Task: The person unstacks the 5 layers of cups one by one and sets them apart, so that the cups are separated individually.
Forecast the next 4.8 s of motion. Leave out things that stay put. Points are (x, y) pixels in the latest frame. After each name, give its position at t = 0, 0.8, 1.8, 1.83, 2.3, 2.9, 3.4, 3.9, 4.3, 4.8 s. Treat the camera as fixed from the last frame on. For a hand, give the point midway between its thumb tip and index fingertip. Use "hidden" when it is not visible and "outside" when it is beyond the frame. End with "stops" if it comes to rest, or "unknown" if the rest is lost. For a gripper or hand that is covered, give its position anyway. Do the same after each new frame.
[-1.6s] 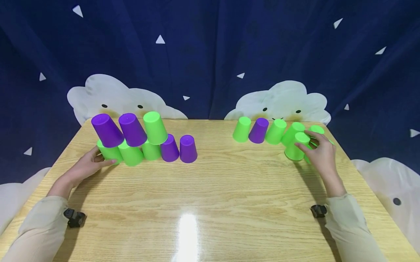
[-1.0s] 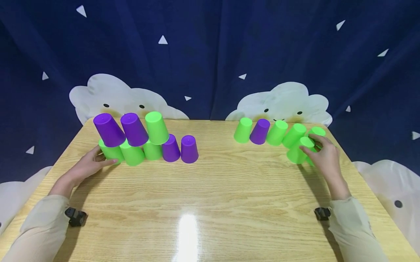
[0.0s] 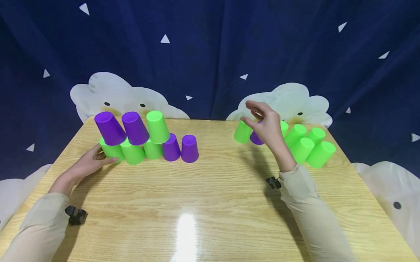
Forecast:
green plastic cup: (157, 127) (157, 127) (159, 126) (160, 125) (190, 118) (242, 124) (273, 139) (280, 147) stops
right hand: (246, 110) (161, 112) (159, 115) (160, 115) (192, 109) (249, 114) (278, 131) (285, 139) (286, 140) (286, 133)

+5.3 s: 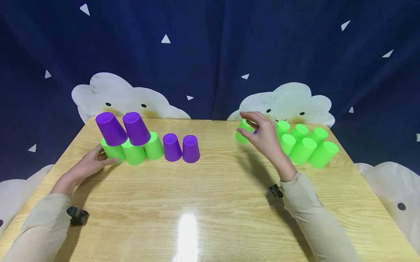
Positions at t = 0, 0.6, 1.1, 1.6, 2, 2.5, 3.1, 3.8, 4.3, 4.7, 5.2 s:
purple plastic cup: (136, 129) (136, 129) (136, 130) (136, 130) (141, 125) (176, 123) (234, 128) (263, 143) stops
right hand: (241, 122) (168, 115) (131, 115) (130, 117) (137, 113) (177, 110) (239, 118) (267, 132) (270, 136) (269, 133) (231, 122)

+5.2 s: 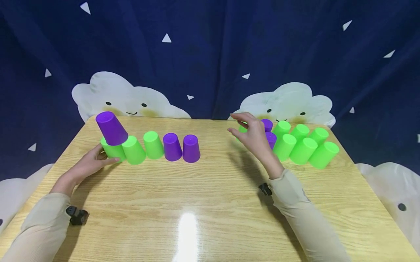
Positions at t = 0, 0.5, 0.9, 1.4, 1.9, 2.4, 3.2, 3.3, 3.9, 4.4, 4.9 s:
purple plastic cup: (112, 128) (112, 128) (112, 128) (111, 129) (120, 124) (157, 122) (226, 132) (231, 135) (246, 145) stops
right hand: (231, 122) (156, 114) (110, 117) (105, 119) (117, 113) (159, 111) (231, 125) (236, 128) (250, 137) (252, 136) (240, 130)

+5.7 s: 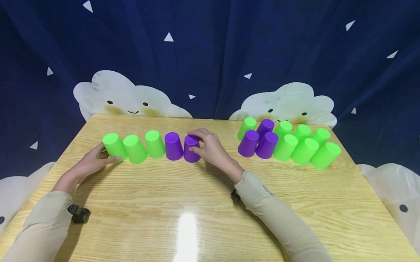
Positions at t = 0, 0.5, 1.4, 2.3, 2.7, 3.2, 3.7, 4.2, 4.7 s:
purple plastic cup: (192, 149) (191, 149) (230, 152) (325, 167) (335, 173) (335, 173) (339, 171) stops
right hand: (191, 141) (191, 142) (236, 144) (336, 158) (345, 162) (344, 163) (348, 155) (300, 139) (236, 131)

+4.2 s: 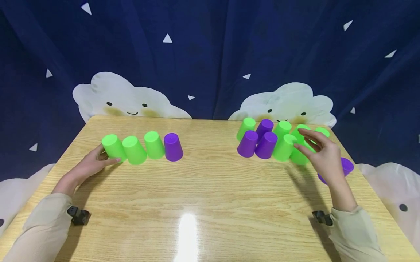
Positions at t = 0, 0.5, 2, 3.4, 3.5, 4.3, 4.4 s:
purple plastic cup: (173, 147) (173, 147) (173, 146) (270, 154) (279, 156) (312, 168) (311, 168)
right hand: (299, 138) (235, 131) (174, 138) (278, 147) (287, 148) (319, 160) (319, 160)

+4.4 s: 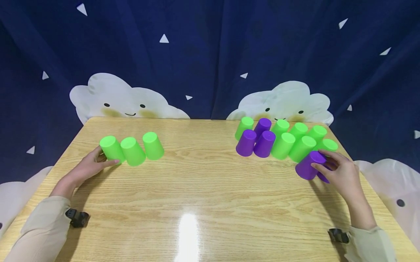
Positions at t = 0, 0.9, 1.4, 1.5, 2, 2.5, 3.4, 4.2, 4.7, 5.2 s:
green plastic cup: (153, 146) (153, 146) (153, 146) (153, 146) (153, 146) (153, 146) (153, 147) (170, 142) (199, 144) (238, 147)
right hand: (317, 158) (321, 153) (273, 138) (257, 135) (189, 131) (153, 135) (150, 139) (169, 135) (202, 137) (242, 140)

